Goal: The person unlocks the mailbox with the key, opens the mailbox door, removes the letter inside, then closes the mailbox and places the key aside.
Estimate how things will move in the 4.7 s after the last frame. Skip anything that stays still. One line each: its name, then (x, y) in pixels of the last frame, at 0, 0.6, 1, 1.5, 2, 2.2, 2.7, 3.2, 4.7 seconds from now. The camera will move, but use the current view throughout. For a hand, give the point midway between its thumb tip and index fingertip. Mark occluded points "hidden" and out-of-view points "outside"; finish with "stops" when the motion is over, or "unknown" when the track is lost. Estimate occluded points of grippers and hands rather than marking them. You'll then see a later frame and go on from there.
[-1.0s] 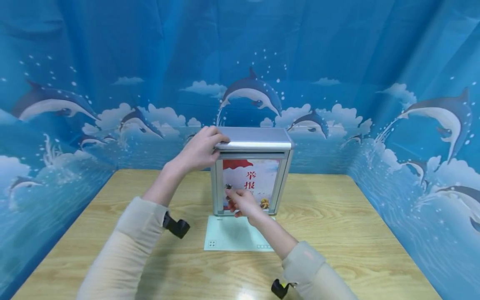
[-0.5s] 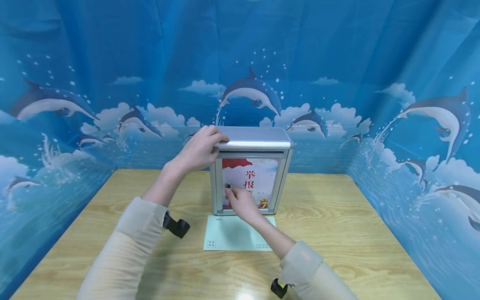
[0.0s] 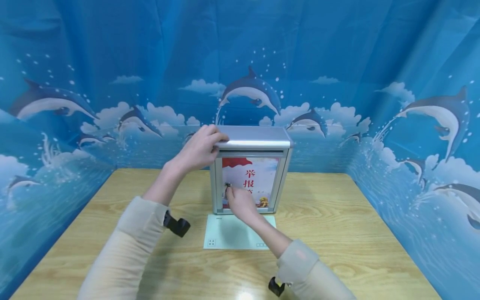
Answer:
small black-headed key: (227, 189) (227, 190) (227, 190) (227, 189) (226, 190) (226, 190) (226, 190) (226, 191) (276, 214)
right hand: (228, 195) (226, 193) (226, 193) (225, 191) (225, 191) (225, 191) (226, 191) (228, 193) (274, 214)

